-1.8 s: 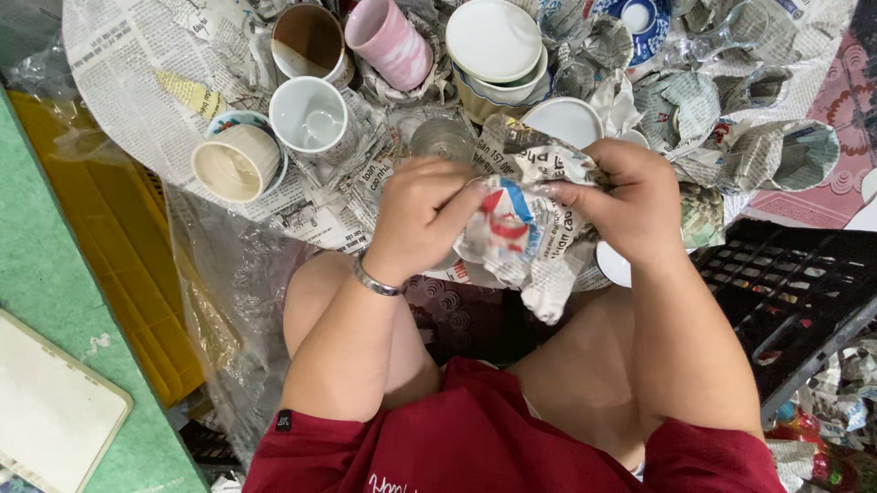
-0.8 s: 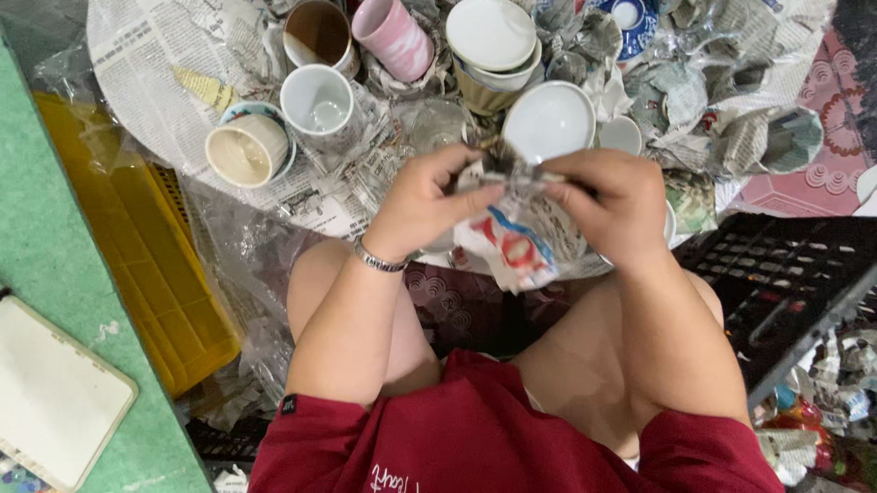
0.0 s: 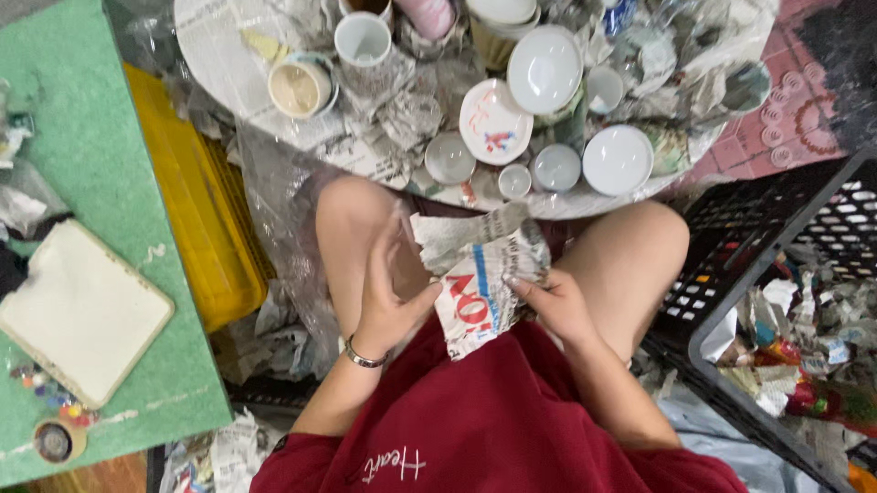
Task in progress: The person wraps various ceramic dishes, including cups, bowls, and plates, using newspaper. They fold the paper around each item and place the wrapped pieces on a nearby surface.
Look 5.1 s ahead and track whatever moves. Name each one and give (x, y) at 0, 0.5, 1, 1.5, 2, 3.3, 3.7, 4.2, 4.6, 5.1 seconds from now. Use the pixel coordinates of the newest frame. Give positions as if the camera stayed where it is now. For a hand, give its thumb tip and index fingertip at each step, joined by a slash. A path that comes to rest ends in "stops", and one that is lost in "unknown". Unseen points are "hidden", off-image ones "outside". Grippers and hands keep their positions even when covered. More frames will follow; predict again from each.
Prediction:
newspaper sheet with red lettering: (480, 278) (568, 254) (554, 260) (476, 249) (482, 258) (475, 249) (496, 256) (488, 257) (491, 252) (493, 263)
left hand: (442, 285)/(403, 222) (462, 342)/(456, 293) (409, 285)/(412, 279) (447, 251)/(455, 234) (464, 266)/(471, 263) (465, 256)/(467, 253) (333, 230)/(327, 215) (297, 256)/(299, 260) (436, 256)/(406, 216) (458, 259)/(465, 252)
right hand: (515, 285)/(506, 279) (590, 276)/(592, 258) (573, 271)/(574, 251) (495, 260)/(491, 251) (515, 249)/(508, 258) (502, 275)/(494, 255) (516, 263)/(512, 248) (510, 262)/(511, 246) (511, 263)/(512, 251) (508, 271)/(510, 252)

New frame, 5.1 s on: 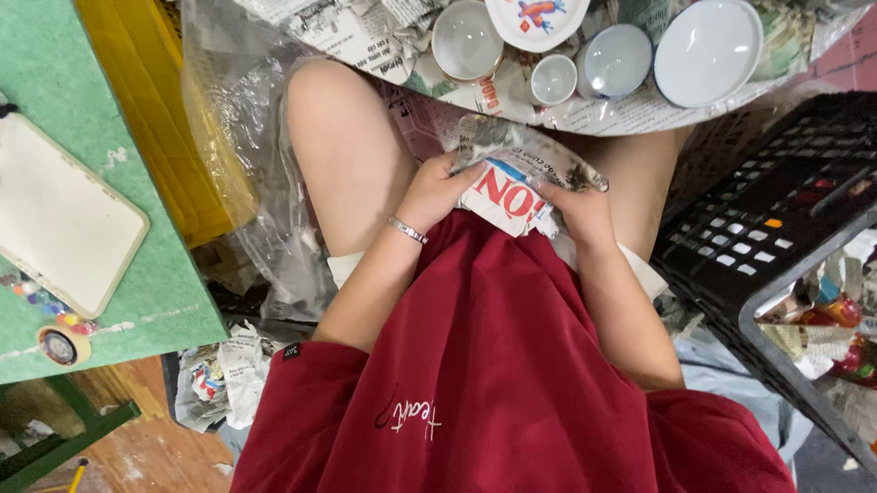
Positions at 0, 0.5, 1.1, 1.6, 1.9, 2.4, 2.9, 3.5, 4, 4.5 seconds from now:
newspaper sheet with red lettering: (521, 175) (512, 180) (518, 185) (501, 222) (493, 211) (507, 172) (512, 209) (533, 198) (513, 179) (455, 139)
left hand: (479, 169)/(487, 161) (459, 151)/(488, 144) (493, 207)/(503, 184) (479, 181)/(484, 171) (463, 158)/(463, 143) (495, 189)/(478, 202) (521, 233)/(516, 226) (521, 210)/(527, 194) (505, 193)/(504, 163) (451, 138)/(449, 100)
right hand: (538, 186)/(542, 162) (536, 198)/(536, 180) (518, 233)/(543, 159) (508, 239)/(510, 232) (513, 237)/(510, 234) (534, 215)/(562, 176) (514, 245)/(513, 184) (540, 193)/(560, 183) (542, 186)/(544, 178) (490, 128)/(484, 105)

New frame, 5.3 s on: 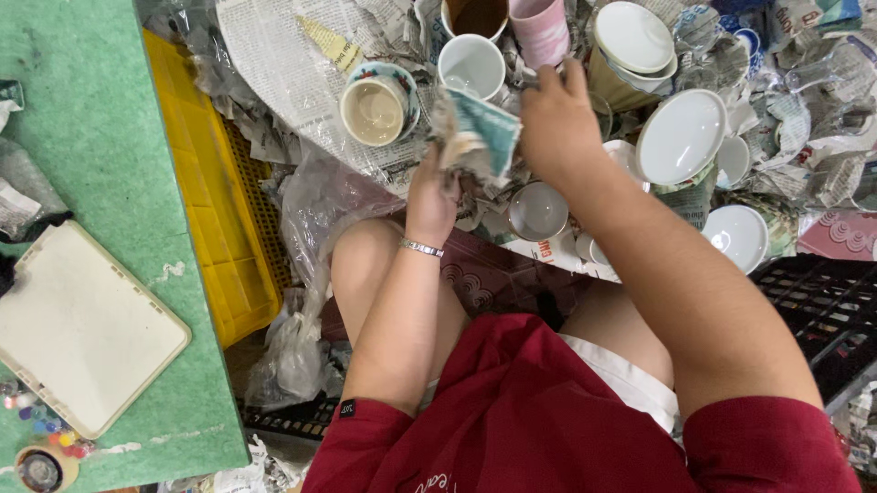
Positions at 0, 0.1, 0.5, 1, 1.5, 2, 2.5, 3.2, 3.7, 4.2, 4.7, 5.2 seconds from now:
newspaper sheet with red lettering: (476, 137) (488, 136) (498, 151) (489, 157) (480, 171) (489, 158) (512, 164) stops
small clear glass: (525, 128) (526, 124) (532, 107) hidden hidden hidden (516, 152) stops
newspaper sheet with blue headline: (713, 66) (713, 66) (713, 66) (713, 66) (713, 66) (713, 66) (713, 66) (707, 72) (734, 62) (793, 85) (642, 204) (655, 236)
left hand: (431, 144)/(460, 142) (448, 147)/(475, 149) (476, 155)/(464, 172) (470, 143)/(460, 140) (470, 156)/(462, 168) (472, 156)/(461, 174) (476, 152)/(465, 175) (493, 151)/(483, 166) (489, 150)/(483, 161) (508, 191)/(503, 164) (649, 229)/(633, 145) (665, 269)/(659, 173)
right hand: (530, 126)/(533, 120) (549, 125)/(543, 117) (540, 110)/(551, 92) (513, 160)/(515, 149) (503, 154)/(509, 149) (507, 163)/(519, 148) (558, 107)/(561, 86) (706, 84)/(735, 65) (764, 60)/(781, 44) (830, 107)/(847, 86) (669, 227)/(680, 180) (649, 224)/(670, 192)

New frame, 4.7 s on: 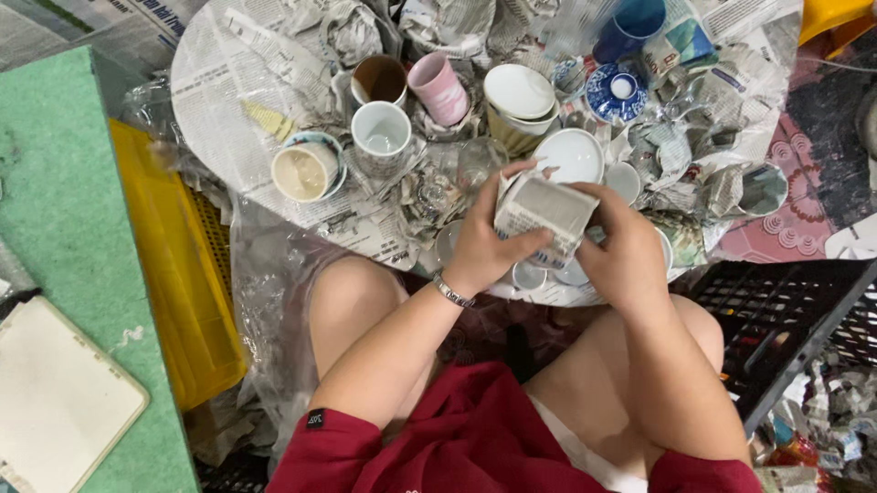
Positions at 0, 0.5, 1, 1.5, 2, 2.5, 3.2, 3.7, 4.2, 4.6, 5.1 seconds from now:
newspaper sheet with blue headline: (545, 216) (564, 244) (553, 233) (541, 227) (514, 213) (528, 224) (527, 220) (529, 215) (503, 208) (506, 203) (536, 227)
left hand: (548, 237)/(526, 167) (565, 270)/(548, 188) (561, 258)/(527, 184) (517, 218)/(509, 184) (469, 192)/(493, 178) (519, 229)/(490, 176) (510, 216)/(485, 171) (510, 213)/(486, 168) (464, 194)/(461, 161) (477, 214)/(435, 167) (526, 257)/(494, 188)
right hand: (578, 235)/(579, 193) (566, 236)/(577, 205) (557, 221)/(585, 183) (571, 228)/(569, 178) (565, 238)/(592, 204) (512, 291)/(508, 244) (528, 276)/(519, 225) (518, 252)/(512, 209) (538, 248)/(541, 232) (545, 240)/(556, 215) (544, 285)/(524, 253)

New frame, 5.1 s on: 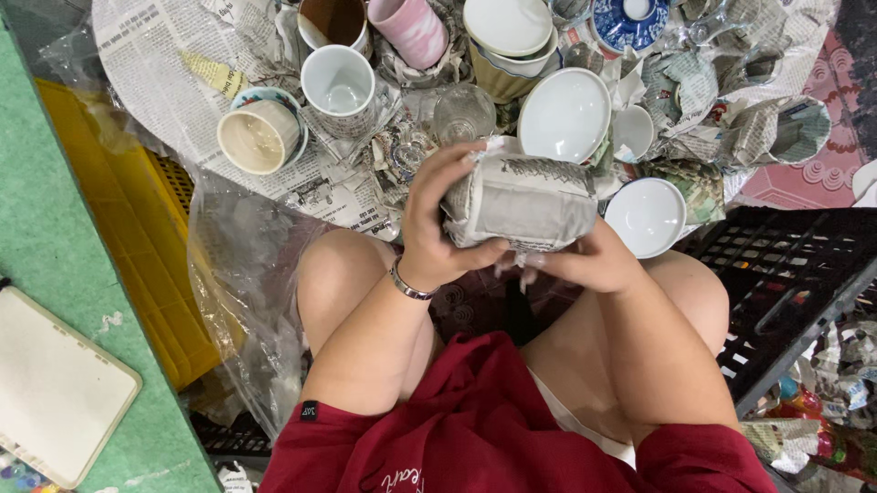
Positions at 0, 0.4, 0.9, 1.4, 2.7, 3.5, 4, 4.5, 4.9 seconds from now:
cream mug with blue emblem: hidden hidden hidden hidden hidden hidden (570, 226) (538, 224) (522, 254)
newspaper sheet with blue headline: (523, 200) (527, 188) (528, 187) (519, 174) (535, 192) (550, 174) (549, 249) (565, 276) (597, 236)
left hand: (509, 240)/(468, 161) (503, 237)/(447, 156) (490, 230)/(439, 145) (480, 208)/(422, 133) (517, 236)/(477, 138) (499, 207)/(492, 151) (472, 200)/(451, 146) (543, 300)/(544, 240) (541, 314)/(509, 215)
right hand: (535, 263)/(513, 226) (564, 248)/(552, 217) (572, 231)/(560, 199) (575, 188)/(593, 147) (553, 234)/(548, 205) (556, 217)/(559, 196) (645, 257)/(618, 247) (631, 239)/(593, 234) (674, 187)/(650, 177)

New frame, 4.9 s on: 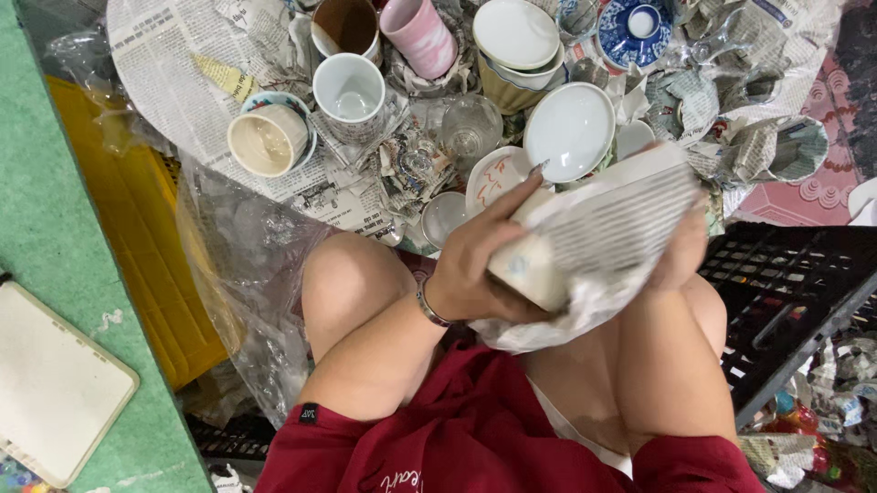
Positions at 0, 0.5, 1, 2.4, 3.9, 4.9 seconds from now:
cream mug with blue emblem: (532, 260) (491, 223) (643, 233) (616, 29) (613, 44) (613, 44)
newspaper sheet with blue headline: (603, 246) (572, 339) (561, 330) (416, 133) (536, 253) (521, 259)
left hand: (548, 321)/(521, 222) (448, 265)/(481, 175) (565, 331)/(565, 254) (408, 176)/(398, 136) (534, 258)/(546, 217) (480, 225)/(501, 195)
right hand: (679, 200)/(655, 190) (587, 295)/(573, 228) (622, 270)/(633, 235) (639, 57)/(638, 46) (537, 244)/(535, 206) (560, 215)/(551, 208)

